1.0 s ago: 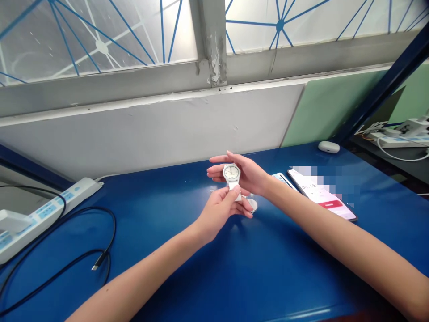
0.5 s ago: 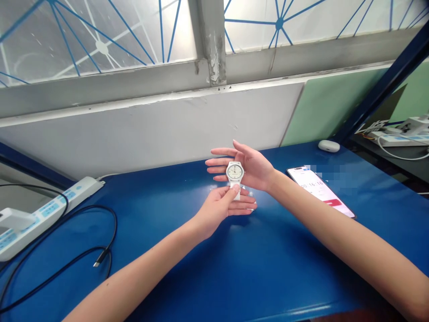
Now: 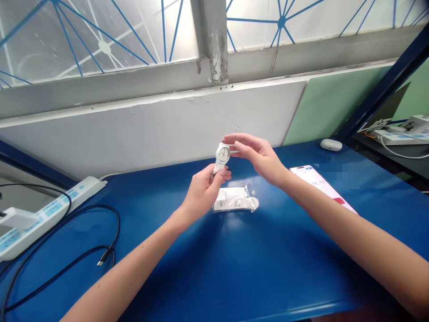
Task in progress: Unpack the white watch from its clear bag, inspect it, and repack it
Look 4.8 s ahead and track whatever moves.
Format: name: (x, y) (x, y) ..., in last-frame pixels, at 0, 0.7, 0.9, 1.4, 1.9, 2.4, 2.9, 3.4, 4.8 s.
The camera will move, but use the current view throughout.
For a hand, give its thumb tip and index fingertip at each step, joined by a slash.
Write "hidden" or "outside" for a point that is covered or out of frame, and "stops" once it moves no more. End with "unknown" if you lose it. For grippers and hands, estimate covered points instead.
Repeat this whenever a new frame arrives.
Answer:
white wristwatch: (223, 155) (244, 187) (250, 187) (257, 191) (247, 196) (249, 197) hidden hidden hidden
left hand: (226, 169)/(229, 170) (245, 206)/(242, 184) (241, 209)/(239, 191) (236, 210)/(237, 193) (236, 213)/(237, 195) (236, 212)/(238, 194) (236, 213)/(237, 195) (236, 212)/(236, 194) (238, 218)/(234, 192)
right hand: (234, 145)/(224, 142) (261, 191)/(251, 185) (263, 188)/(253, 185) (270, 193)/(263, 188) (257, 201)/(248, 198) (263, 200)/(254, 203) (257, 203)/(247, 202) (248, 224)/(243, 210) (251, 210)/(239, 204)

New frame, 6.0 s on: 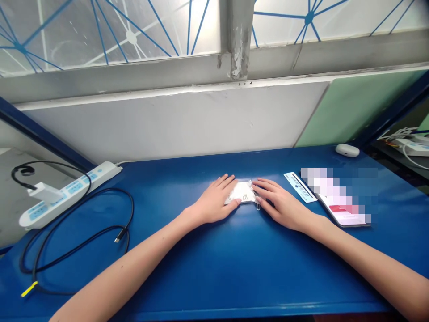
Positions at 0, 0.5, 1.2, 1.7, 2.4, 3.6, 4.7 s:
left hand: (242, 202)/(240, 182) (241, 202)/(239, 182) (240, 199)/(233, 178) (237, 198)/(233, 180) (239, 200)/(234, 180) (233, 190)/(234, 181) (238, 207)/(238, 179)
right hand: (259, 200)/(248, 189) (260, 201)/(249, 187) (260, 199)/(250, 187) (254, 215)/(249, 188) (261, 188)/(249, 184) (256, 184)/(248, 180) (248, 188)/(242, 171)

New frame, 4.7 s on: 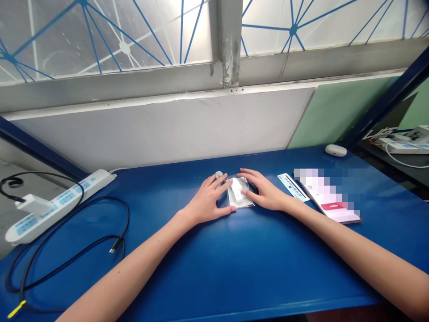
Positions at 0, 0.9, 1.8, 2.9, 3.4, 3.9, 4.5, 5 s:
clear plastic bag with white card: (239, 192) (238, 193) (236, 192) (237, 192) (231, 190) stops
left hand: (234, 210)/(233, 182) (232, 207)/(226, 182) (234, 208)/(230, 180) (231, 205)/(228, 178) (227, 202)/(225, 180) (225, 201)/(224, 178) (226, 202)/(222, 180) (225, 205)/(221, 179)
right hand: (243, 191)/(237, 175) (246, 188)/(239, 174) (242, 202)/(237, 174) (246, 192)/(240, 175) (249, 190)/(242, 187) (245, 201)/(239, 178) stops

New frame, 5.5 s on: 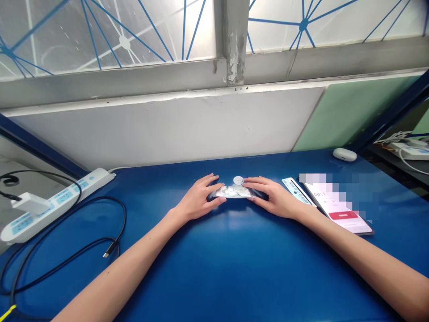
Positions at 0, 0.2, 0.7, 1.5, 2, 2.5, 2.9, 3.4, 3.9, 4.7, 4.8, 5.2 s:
left hand: (224, 199)/(224, 186) (225, 200)/(226, 179) (223, 201)/(223, 172) (228, 206)/(227, 182) stops
right hand: (250, 198)/(241, 186) (250, 195)/(243, 188) (252, 192)/(245, 176) stops

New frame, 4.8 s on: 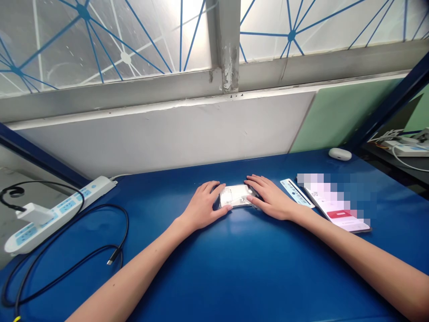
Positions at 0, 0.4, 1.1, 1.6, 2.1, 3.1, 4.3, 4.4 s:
right hand: (248, 198)/(243, 183) (249, 205)/(244, 182) (249, 192)/(241, 184) (258, 190)/(245, 186) (252, 194)/(245, 189) (248, 202)/(243, 195) (256, 193)/(250, 191) (259, 188)/(253, 189)

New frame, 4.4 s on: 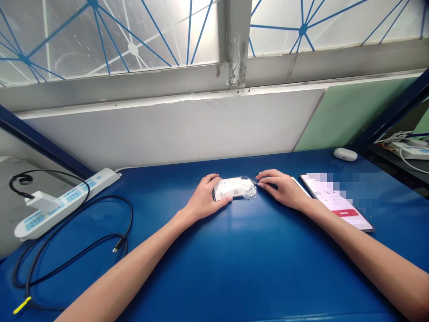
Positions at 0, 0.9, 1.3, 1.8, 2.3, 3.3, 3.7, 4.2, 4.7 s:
white wristwatch: (247, 186) (251, 189) (256, 190) (255, 190) (258, 177) (256, 185) (241, 153) (234, 161) (233, 163)
clear plastic bag with white card: (233, 188) (235, 191) (235, 192) (236, 193) (236, 191) (245, 193) stops
left hand: (231, 199)/(225, 181) (232, 203)/(228, 182) (233, 205)/(230, 181) (234, 204)/(229, 181) (233, 202)/(229, 183) (250, 202)/(251, 178) (243, 185)/(249, 196) (243, 182)/(252, 192) (240, 185)/(250, 194)
right hand: (261, 184)/(256, 186) (254, 193)/(255, 189) (256, 196)/(252, 184) (254, 194)/(249, 185) (263, 182)/(257, 174) (257, 184)/(258, 180) (235, 157)/(234, 151) (230, 159)/(219, 162) (224, 169)/(219, 171)

